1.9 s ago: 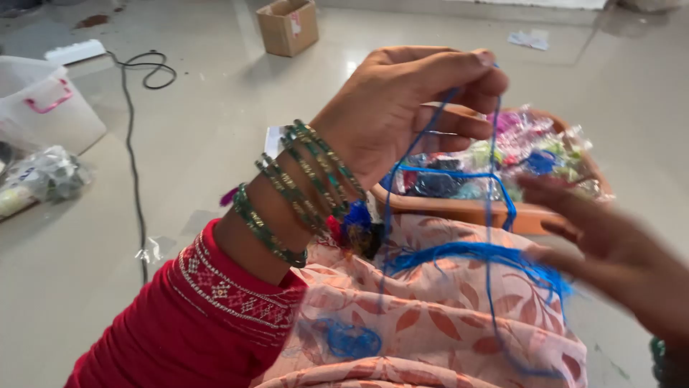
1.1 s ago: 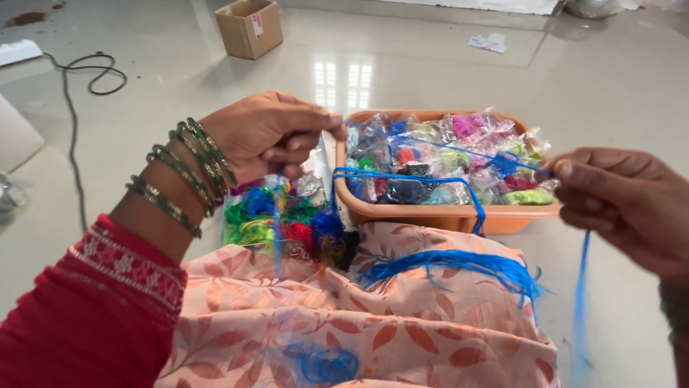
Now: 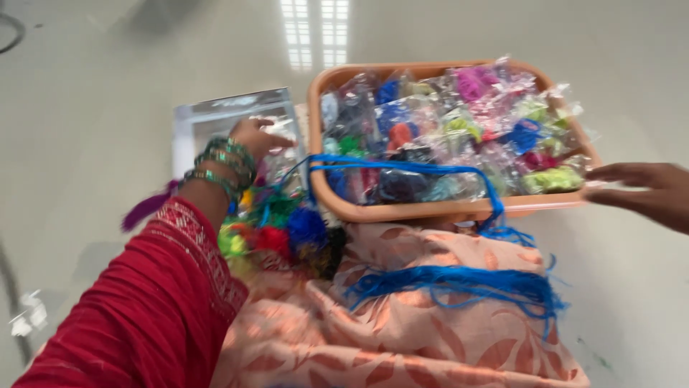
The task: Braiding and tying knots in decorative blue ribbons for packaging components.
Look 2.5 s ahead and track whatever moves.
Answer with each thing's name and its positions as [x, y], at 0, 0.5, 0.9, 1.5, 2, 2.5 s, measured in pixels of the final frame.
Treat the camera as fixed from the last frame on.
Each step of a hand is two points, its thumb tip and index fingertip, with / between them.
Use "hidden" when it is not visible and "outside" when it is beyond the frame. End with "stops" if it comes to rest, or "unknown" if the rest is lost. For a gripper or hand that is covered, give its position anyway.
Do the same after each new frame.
left hand: [290, 141]/[277, 128] outside outside outside outside outside
right hand: [583, 193]/[578, 192] [439, 292]/[425, 273] outside/[312, 367] outside [307, 374]/[301, 367] [275, 284]/[269, 277]

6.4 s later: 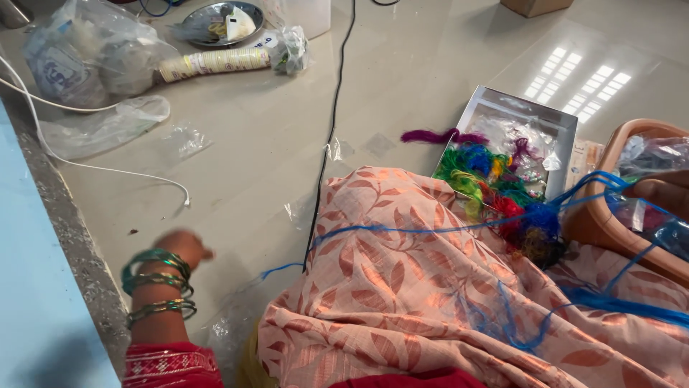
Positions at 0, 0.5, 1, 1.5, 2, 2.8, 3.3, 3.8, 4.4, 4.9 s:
long tangled blue thread: hidden [494, 210] [463, 176] [433, 109] [564, 242] [418, 223] [280, 277] [335, 328] [429, 255] [362, 286]
left hand: [216, 255]/[203, 246] [388, 241]/[391, 228] [300, 138]/[309, 141] outside [589, 169]/[577, 158] [252, 112]/[263, 116] unknown

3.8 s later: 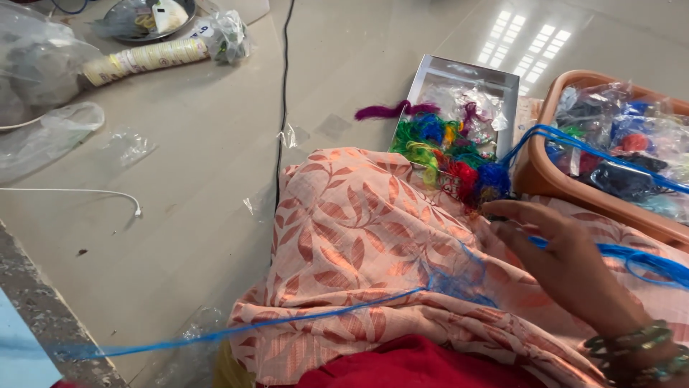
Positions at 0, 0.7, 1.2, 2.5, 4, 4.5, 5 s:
thick blue thread bundle: [635, 257] [635, 257] [635, 257] [635, 257] [635, 257] [635, 257] [677, 283]
long tangled blue thread: [248, 328] [320, 232] [292, 280] outside [346, 141] stops
left hand: outside/[2, 113] [188, 55]/[194, 120] [159, 150]/[157, 193] outside unknown
right hand: [501, 232]/[488, 209] [460, 303]/[441, 293] [471, 274]/[472, 257] [476, 235]/[467, 231] [521, 246]/[513, 241] [687, 261]/[677, 238] outside

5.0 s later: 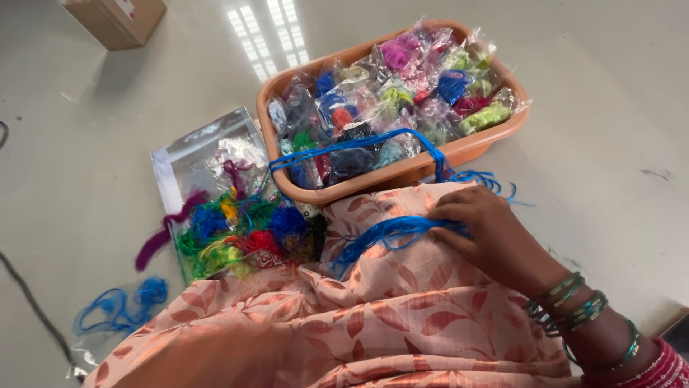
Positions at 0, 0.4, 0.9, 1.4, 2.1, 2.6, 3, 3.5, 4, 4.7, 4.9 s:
thick blue thread bundle: [420, 225] [413, 225] [415, 222] [418, 214] [438, 235] [427, 239] [420, 228] [427, 217] [432, 230] [426, 232] [426, 220]
right hand: [433, 236]/[430, 214] [433, 221]/[431, 208] [428, 210]/[418, 193] [420, 210]/[405, 193] [458, 226]/[457, 224] [432, 246]/[419, 206] [440, 223]/[432, 217] [446, 218]/[443, 207] [476, 228]/[468, 215] [438, 237]/[438, 219] [441, 222]/[439, 220]

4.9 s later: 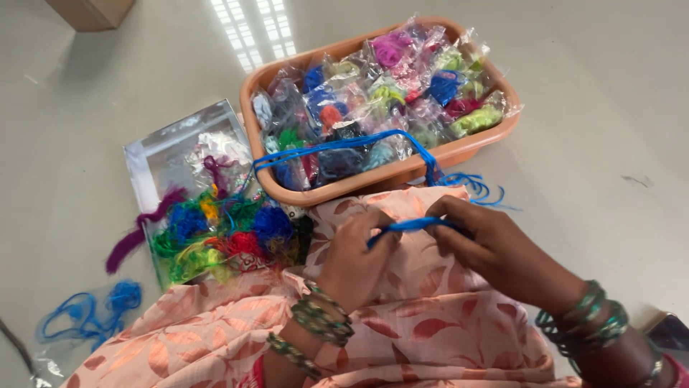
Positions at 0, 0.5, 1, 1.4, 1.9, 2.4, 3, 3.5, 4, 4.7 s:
thick blue thread bundle: [418, 224] [409, 227] [407, 237] [384, 249] [408, 236] [440, 235] [428, 235] [376, 240] [402, 217] [431, 233]
left hand: [393, 238]/[389, 230] [347, 240]/[361, 261] [350, 254]/[350, 274] [332, 263]/[332, 286] [333, 263]/[337, 273] [432, 257]/[433, 218] [337, 249]/[342, 270] [317, 252]/[324, 274] [297, 248]/[310, 270] [276, 247]/[288, 270]
right hand: [435, 231]/[433, 228] [459, 218]/[443, 221] [494, 216]/[492, 191] [412, 262]/[406, 250] [454, 216]/[453, 243] [464, 232]/[462, 249] [518, 209]/[508, 223] [409, 267]/[403, 228] [478, 202]/[452, 194] [563, 179]/[542, 197]

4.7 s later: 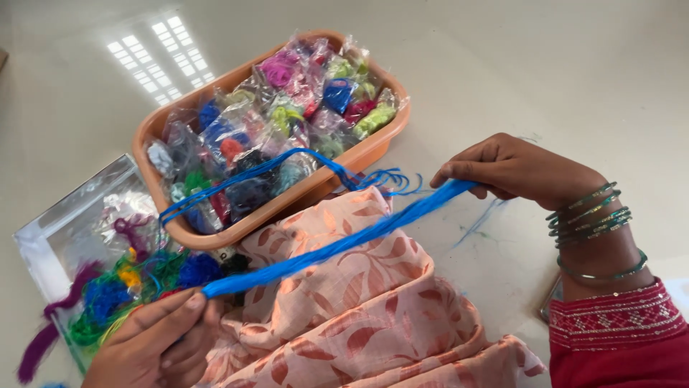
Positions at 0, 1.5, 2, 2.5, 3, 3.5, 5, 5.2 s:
thick blue thread bundle: [344, 245] [289, 213] [261, 209] [275, 252] [245, 290] [255, 324] [256, 307] [259, 302]
left hand: [191, 303]/[209, 324] [178, 315]/[192, 292] [282, 252]/[275, 204] [234, 293]/[250, 309] [179, 290]/[196, 301] [241, 311]/[270, 323] [251, 317]/[263, 318] [264, 307]/[265, 306]
right hand: [446, 165]/[438, 183] [278, 229]/[277, 210] [270, 217]/[263, 207] [306, 236]/[299, 227] [306, 309]/[284, 293] [278, 308]/[247, 300] [275, 322]/[268, 320] [279, 316]/[270, 316]

